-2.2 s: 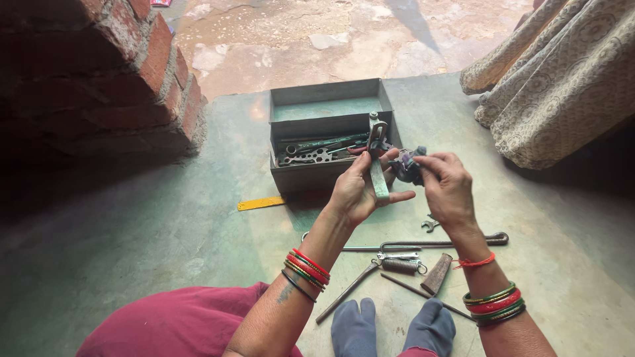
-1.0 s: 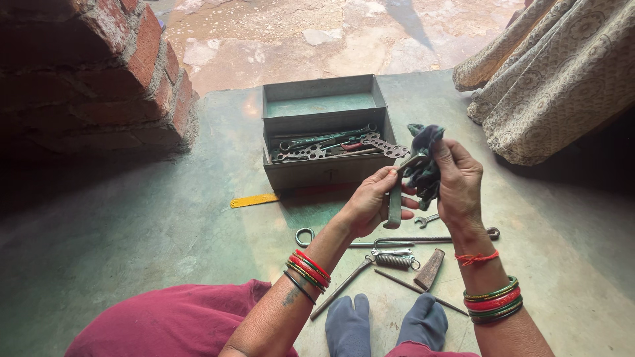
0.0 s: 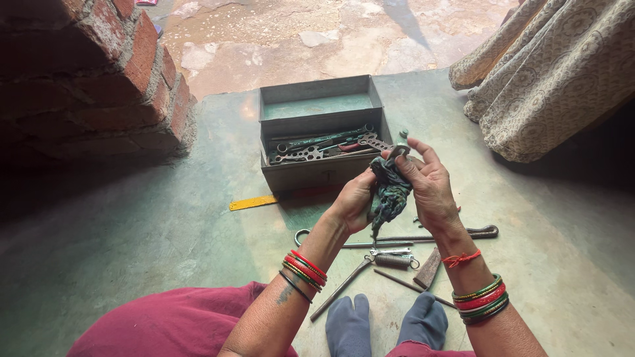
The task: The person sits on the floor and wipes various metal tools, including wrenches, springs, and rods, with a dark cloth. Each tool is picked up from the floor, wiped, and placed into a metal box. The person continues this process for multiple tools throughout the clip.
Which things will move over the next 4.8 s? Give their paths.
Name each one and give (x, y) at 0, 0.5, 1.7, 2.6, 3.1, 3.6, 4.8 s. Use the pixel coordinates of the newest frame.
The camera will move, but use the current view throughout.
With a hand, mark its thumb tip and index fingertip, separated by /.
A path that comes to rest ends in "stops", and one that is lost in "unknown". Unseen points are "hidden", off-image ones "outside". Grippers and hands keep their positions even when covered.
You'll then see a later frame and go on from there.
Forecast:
dark patterned cloth: (389, 193) (401, 222) (367, 151) (382, 156) (377, 183) (371, 210) (371, 210)
bent metal bracket with bolt: (393, 159) (429, 161) (403, 176) (401, 195) (401, 182) (387, 152) (386, 151)
left hand: (380, 165)/(396, 163) (402, 211)/(412, 209) (367, 153)/(360, 138) (379, 159)/(375, 150) (391, 185)/(391, 175) (364, 156)/(370, 149) (374, 142)/(386, 131)
right hand: (401, 160)/(400, 145) (452, 142)/(441, 135) (413, 157)/(412, 150) (392, 172)/(387, 163) (404, 165)/(405, 158) (400, 152)/(403, 130) (401, 152)/(403, 139)

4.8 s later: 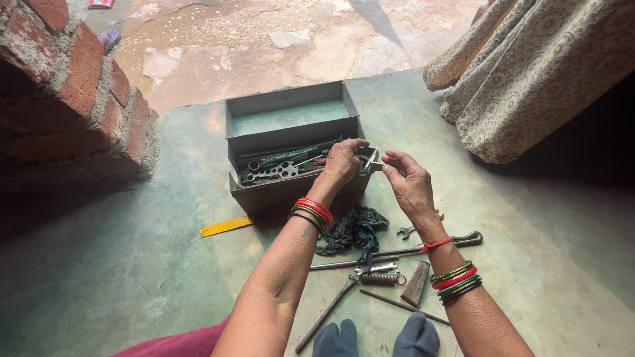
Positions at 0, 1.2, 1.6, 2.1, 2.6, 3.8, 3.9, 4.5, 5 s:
dark patterned cloth: (354, 231) (354, 231) (354, 231) (354, 231) (354, 231) (354, 231) (354, 231) (354, 231) (355, 253)
open-ended wrench: (413, 229) (413, 229) (413, 229) (413, 229) (413, 229) (402, 232) (399, 231) (358, 210) (343, 210)
left hand: (356, 155)/(368, 142) (360, 156)/(371, 148) (360, 158)/(371, 146) (362, 161)/(372, 154) (378, 193)/(383, 186) (392, 214)/(391, 206) (389, 215)/(388, 206) (357, 213)/(363, 208) (339, 213)/(342, 208)
right hand: (384, 168)/(386, 153) (399, 171)/(395, 161) (398, 171)/(394, 160) (393, 173)/(387, 163) (404, 182)/(400, 175) (409, 230)/(405, 228) (407, 233)/(406, 229) (362, 200)/(359, 196) (361, 228)/(354, 219)

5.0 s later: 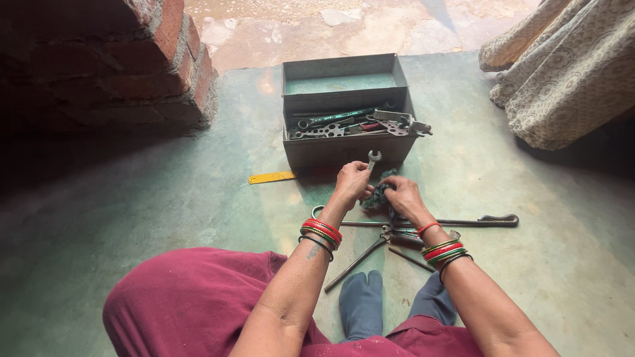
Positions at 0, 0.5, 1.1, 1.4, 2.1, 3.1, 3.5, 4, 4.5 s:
dark patterned cloth: (381, 194) (423, 178) (453, 160) (462, 107) (438, 79) (437, 87) (456, 114) (408, 107) (415, 67)
open-ended wrench: (371, 167) (382, 159) (398, 149) (407, 142) hidden (389, 157) (404, 156) (382, 165) (380, 159)
left hand: (366, 171)/(370, 168) (388, 150)/(393, 153) (389, 145)/(395, 142) (397, 151)/(403, 147) (389, 153)/(392, 151) (384, 141)/(396, 151) (402, 152)/(409, 164) (379, 128)/(398, 132) (375, 126)/(394, 124)
right hand: (385, 188)/(379, 181) (389, 139)/(390, 131) (403, 141)/(403, 126) (431, 131)/(439, 118) (395, 150)/(393, 138) (422, 136)/(422, 121) (470, 122)/(460, 111) (392, 148)/(394, 132) (390, 150)/(394, 128)

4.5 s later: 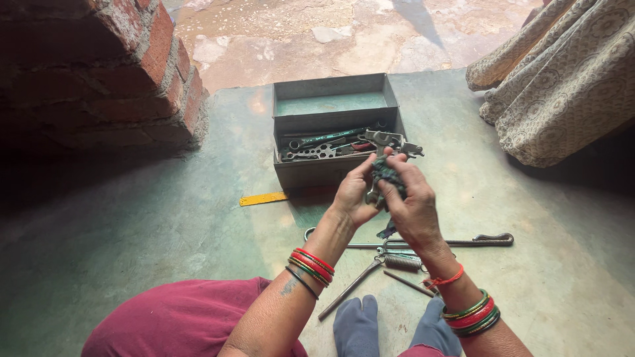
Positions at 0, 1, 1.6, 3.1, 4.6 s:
dark patterned cloth: (387, 180) (385, 186) (399, 196) (397, 196) (382, 189)
open-ended wrench: (374, 188) (356, 155) (351, 157) (409, 179) (409, 147)
left hand: (369, 154)/(388, 152) (353, 147)/(356, 140) (340, 148)/(351, 141) (381, 161)/(397, 162) (378, 174)/(375, 168)
right hand: (383, 182)/(387, 160) (377, 195)/(370, 177) (394, 189)/(388, 177) (413, 168)/(407, 167) (418, 158)/(419, 151)

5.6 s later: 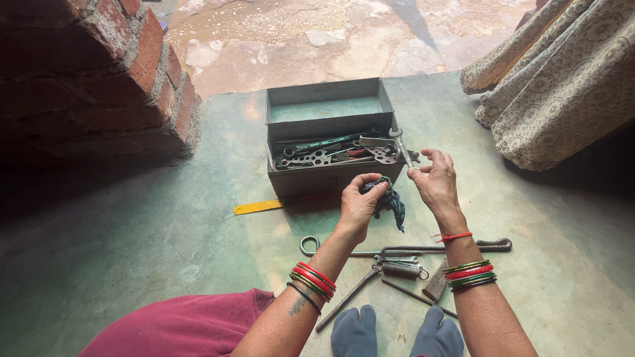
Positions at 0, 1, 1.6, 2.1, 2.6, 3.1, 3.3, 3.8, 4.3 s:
dark patterned cloth: (389, 199) (386, 195) (357, 207) (351, 210) (356, 187) (377, 198) (377, 198) (382, 199) (385, 203)
open-ended wrench: (404, 151) (394, 153) (394, 153) (394, 153) (394, 153) (383, 149) (382, 149) (387, 151) (390, 151)
left hand: (385, 184)/(382, 177) (376, 178)/(375, 174) (351, 185)/(354, 188) (344, 187)/(345, 189) (350, 160)/(357, 164) (373, 170)/(376, 175) (375, 171)/(378, 176) (379, 172)/(384, 176) (383, 176)/(389, 179)
right hand: (410, 172)/(423, 152) (420, 170)/(429, 159) (382, 197)/(383, 194) (359, 204)/(360, 205) (411, 171)/(410, 168) (394, 165)/(391, 157) (394, 165)/(390, 158) (408, 167)/(400, 162) (403, 169)/(401, 162)

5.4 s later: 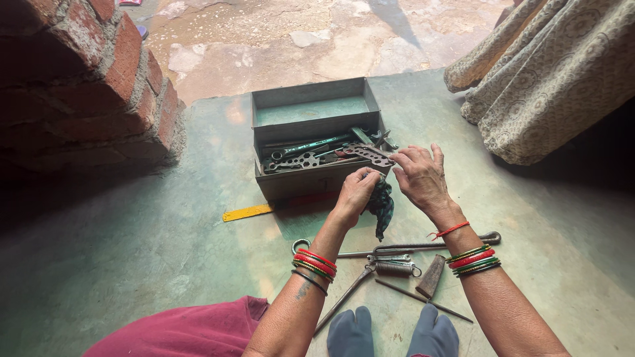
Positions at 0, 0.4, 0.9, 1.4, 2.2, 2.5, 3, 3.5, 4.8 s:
dark patterned cloth: (380, 204) (372, 216) (377, 223) (406, 220) (373, 204) (385, 196) (373, 192) (371, 199) (379, 196)
metal coil spring: (393, 268) (393, 268) (393, 268) (399, 264) hidden hidden hidden (372, 179) (365, 190)
left hand: (378, 176)/(383, 179) (372, 188)/(370, 187) (371, 202)/(372, 196) (394, 263)/(390, 254) (375, 188)/(386, 193) (372, 160)/(379, 173) (365, 170)/(375, 185) (362, 174)/(368, 186) (358, 174)/(362, 184)
right hand: (395, 171)/(392, 157) (396, 198)/(393, 187) (375, 225)/(370, 206) (413, 216)/(408, 204) (376, 202)/(375, 184) (379, 192)/(383, 173) (370, 203)/(370, 182) (378, 200)/(375, 185) (384, 197)/(377, 182)

